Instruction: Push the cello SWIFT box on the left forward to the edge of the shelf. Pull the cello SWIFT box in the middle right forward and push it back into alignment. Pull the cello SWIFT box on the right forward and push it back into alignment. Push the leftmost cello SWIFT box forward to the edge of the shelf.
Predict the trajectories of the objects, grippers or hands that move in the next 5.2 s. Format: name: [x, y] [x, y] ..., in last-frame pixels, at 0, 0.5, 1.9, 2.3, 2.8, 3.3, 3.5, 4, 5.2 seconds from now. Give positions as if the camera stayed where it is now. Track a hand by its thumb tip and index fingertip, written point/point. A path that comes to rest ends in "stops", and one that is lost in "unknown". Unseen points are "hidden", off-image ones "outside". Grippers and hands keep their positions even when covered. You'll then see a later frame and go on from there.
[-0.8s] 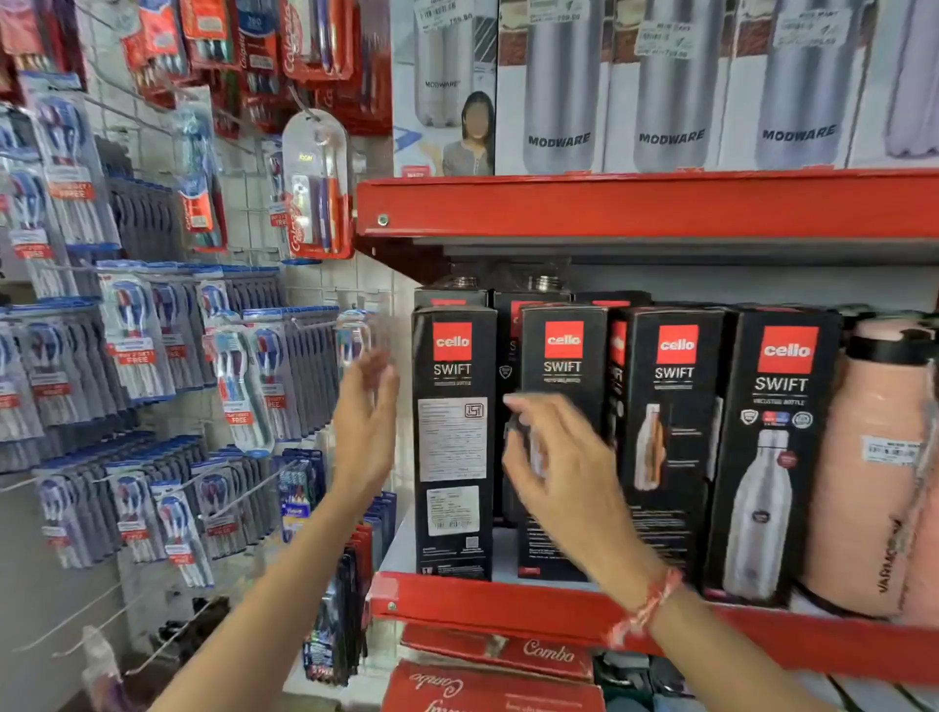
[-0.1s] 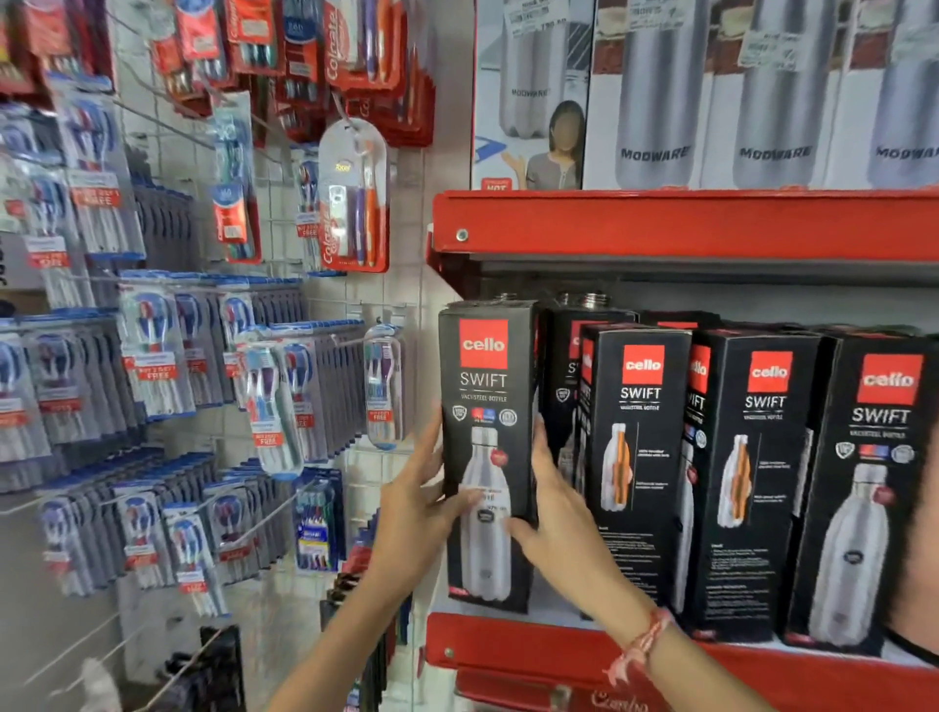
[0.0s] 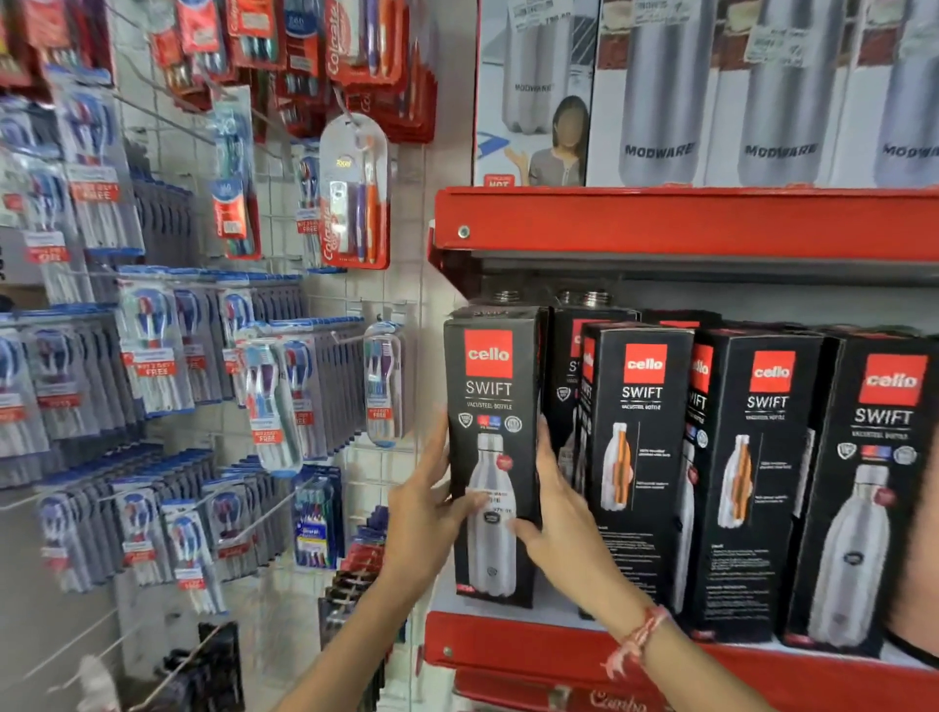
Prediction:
black cello SWIFT bottle box: [635, 470] [631, 463] [610, 472] stops
black cello SWIFT bottle box: [747, 484] [747, 484] [747, 484] [747, 484] [748, 480] [795, 475] [768, 463] [737, 474] [732, 471]
left hand: [480, 498]/[448, 409] [501, 472]/[475, 419] [607, 516]/[560, 436] [608, 516]/[595, 467] [670, 527]/[662, 481] [794, 532]/[737, 424] [771, 510]/[709, 406] [722, 510]/[669, 424] [432, 507]/[454, 469]
right hand: [503, 516]/[543, 415] [567, 496]/[661, 444] [634, 506]/[658, 405] [731, 511]/[787, 449] [696, 506]/[797, 442] [861, 541]/[878, 396] [798, 506]/[808, 397] [751, 490]/[788, 400] [548, 536]/[552, 471]

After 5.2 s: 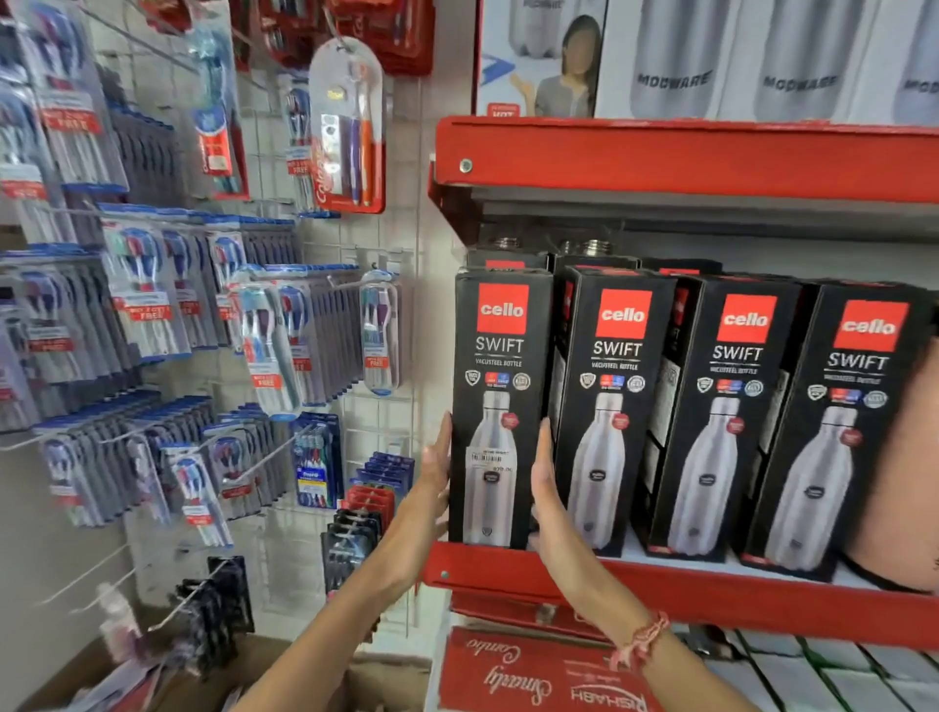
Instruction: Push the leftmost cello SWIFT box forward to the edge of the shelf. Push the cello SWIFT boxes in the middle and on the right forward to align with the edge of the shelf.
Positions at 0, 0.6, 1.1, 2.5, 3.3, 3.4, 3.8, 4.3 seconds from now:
left hand: [433, 438]/[451, 411] [525, 461]/[542, 455] [542, 474]/[547, 450] [698, 482]/[648, 480] [742, 506]/[740, 510] [799, 516]/[786, 507] [841, 496]/[749, 494] [848, 533]/[779, 517]
right hand: [543, 469]/[547, 414] [681, 478]/[645, 449] [677, 486]/[627, 468] [754, 482]/[732, 472] [855, 509]/[827, 486] [876, 515]/[865, 495] [863, 495]/[836, 482] [900, 499]/[842, 479]

